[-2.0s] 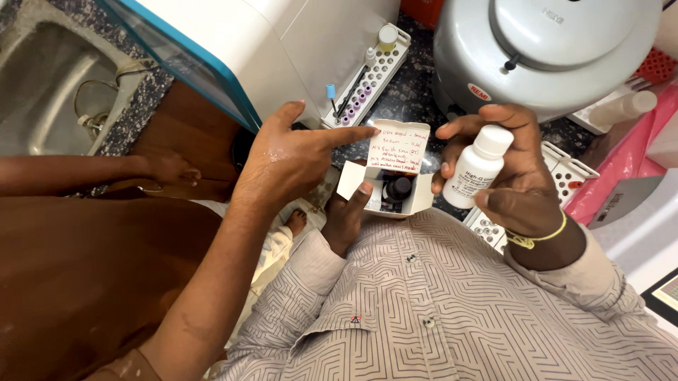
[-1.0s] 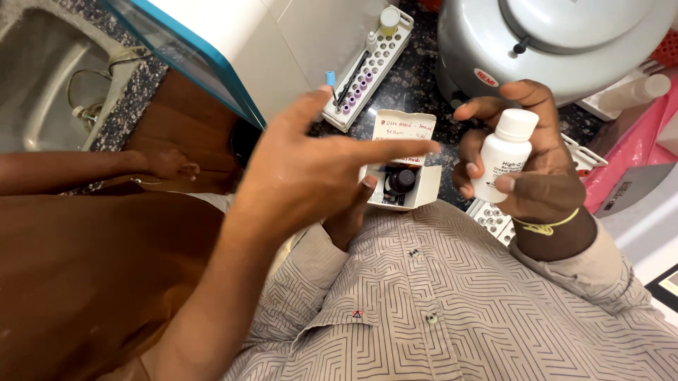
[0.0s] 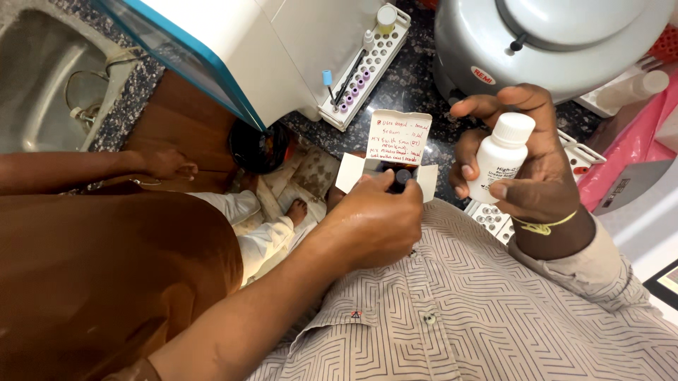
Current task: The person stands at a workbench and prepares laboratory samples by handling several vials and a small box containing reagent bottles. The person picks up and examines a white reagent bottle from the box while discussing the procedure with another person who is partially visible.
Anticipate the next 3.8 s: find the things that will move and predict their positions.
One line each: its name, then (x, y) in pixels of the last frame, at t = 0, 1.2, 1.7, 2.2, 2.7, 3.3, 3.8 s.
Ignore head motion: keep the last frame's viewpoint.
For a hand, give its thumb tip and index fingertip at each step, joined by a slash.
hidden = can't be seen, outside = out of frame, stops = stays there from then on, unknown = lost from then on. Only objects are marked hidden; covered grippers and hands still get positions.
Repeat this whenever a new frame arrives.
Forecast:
small white cardboard box with handwritten flap: (392, 165) (389, 176) (383, 180) (383, 178) (375, 178) (380, 174) (390, 168)
white reagent bottle: (499, 163) (442, 146) (427, 138) (421, 133) stops
dark brown reagent bottle with white label: (399, 180) (197, 154) (197, 154) (197, 154) (197, 154) (197, 154) (223, 126)
white bottle cap: (514, 129) (443, 142) (437, 139) (430, 136) (421, 131) stops
left hand: (378, 198)/(371, 196) (327, 225)/(340, 225) (235, 200)/(246, 185) (230, 126)/(233, 133) (219, 103)/(219, 111) (276, 82)/(272, 83) (357, 95)/(352, 70)
right hand: (495, 190)/(509, 103) (434, 158)/(435, 132) (421, 144)/(427, 127) (423, 123)/(436, 87) (401, 103)/(413, 54) (285, 111)/(256, 55) (268, 128)/(220, 94)

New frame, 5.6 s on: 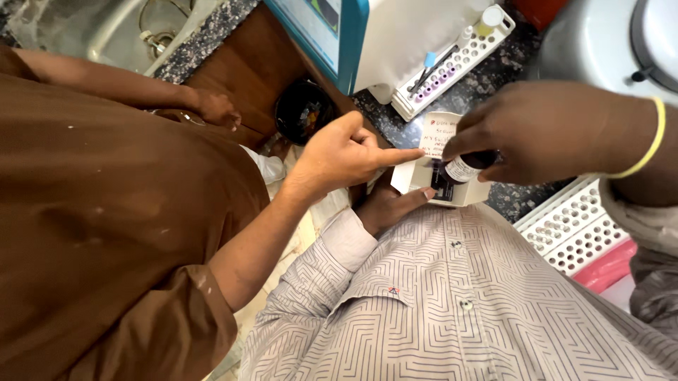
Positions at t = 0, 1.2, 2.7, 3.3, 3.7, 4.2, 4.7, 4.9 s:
small white cardboard box with handwritten flap: (441, 173) (453, 173) (456, 173) (462, 176) (462, 180) (468, 171) (455, 156) (454, 152)
white reagent bottle: (494, 147) (494, 147) (494, 147) (478, 155) (484, 159) (502, 178) (435, 177) (438, 163)
dark brown reagent bottle with white label: (466, 165) (574, 143) (458, 186) (462, 191) (461, 193) (462, 183) hidden hidden
white bottle cap: (502, 143) (502, 143) (502, 143) (483, 152) (499, 161) (541, 181) hidden hidden
left hand: (430, 192)/(426, 150) (443, 200)/(436, 162) (447, 215)/(436, 162) (444, 220)/(438, 163) (447, 224)/(441, 166) (452, 217)/(449, 160) (445, 207)/(447, 154) (442, 198)/(445, 145)
right hand: (487, 183)/(441, 152) (589, 163)/(565, 118) (522, 188)/(504, 159) (484, 172)/(486, 147) (487, 165)/(493, 154) (528, 194)/(533, 163) (445, 193)/(448, 173) (446, 178)/(454, 161)

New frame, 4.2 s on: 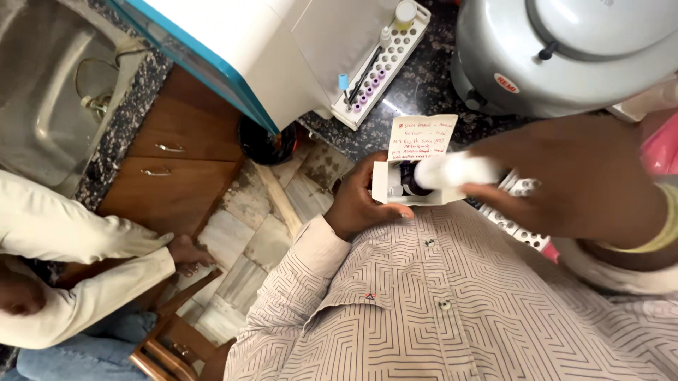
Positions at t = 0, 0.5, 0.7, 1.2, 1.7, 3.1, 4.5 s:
small white cardboard box with handwritten flap: (417, 169) (403, 156) (405, 148) (405, 131) (424, 119) stops
white reagent bottle: (449, 171) (393, 177) (395, 159) (395, 142) (443, 130) (412, 210) (430, 207)
dark brown reagent bottle with white label: (414, 182) hidden hidden hidden (426, 131) stops
white bottle cap: (484, 170) hidden hidden hidden (452, 131) hidden hidden
left hand: (412, 218)/(400, 159) (404, 208)/(399, 152) (404, 196)/(398, 141) (402, 162)/(399, 124) (392, 163)/(385, 121) (433, 238)/(435, 208) (432, 226)/(438, 207)
right hand: (471, 188)/(472, 154) (401, 194)/(400, 174) (402, 176)/(407, 158) (398, 149)/(401, 134) (434, 133)/(452, 123) (418, 228)/(432, 205) (439, 228)/(444, 209)

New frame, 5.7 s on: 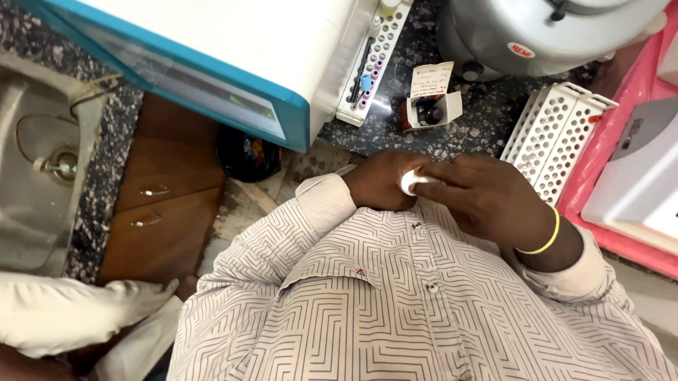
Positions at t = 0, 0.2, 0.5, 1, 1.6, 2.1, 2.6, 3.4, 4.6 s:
white reagent bottle: (410, 182) (406, 183) (405, 180) (407, 178) (412, 174) (432, 175) (449, 181) (440, 155) (399, 148)
white bottle cap: hidden hidden (417, 183) (417, 179) (474, 172) (474, 185) (477, 187) (511, 106) (448, 116)
left hand: (413, 201)/(427, 179) (410, 205)/(420, 183) (411, 206)/(426, 179) (406, 199)/(423, 176) (421, 195)/(423, 171) (442, 202)/(443, 175) (463, 205)/(466, 175) (454, 177)/(448, 152) (406, 163)/(407, 137)
right hand: (444, 199)/(421, 182) (439, 203)/(412, 194) (405, 203)/(416, 169) (409, 200)/(416, 165) (460, 183)/(468, 157) (464, 202)/(480, 173) (473, 199)/(482, 175) (505, 131)/(510, 115) (448, 119)/(448, 111)

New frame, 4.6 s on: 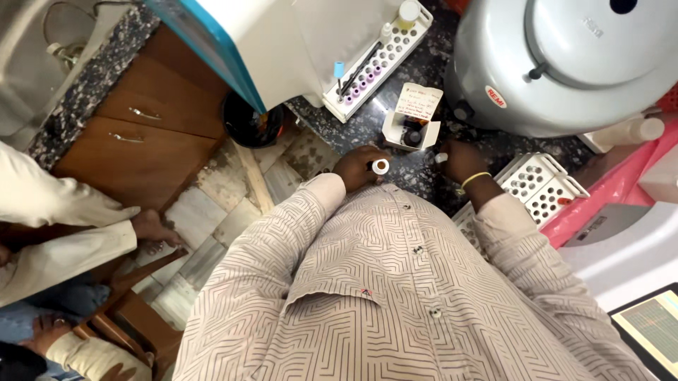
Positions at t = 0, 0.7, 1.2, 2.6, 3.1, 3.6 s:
white reagent bottle: (379, 166) (396, 160) (414, 153) stops
left hand: (381, 182)/(390, 159) (389, 174)/(397, 149) (345, 185)/(345, 170) (348, 221)/(334, 218) (346, 221)/(336, 220) (349, 222)/(339, 221)
right hand: (439, 160)/(442, 153) (449, 171)/(462, 149) outside outside outside outside

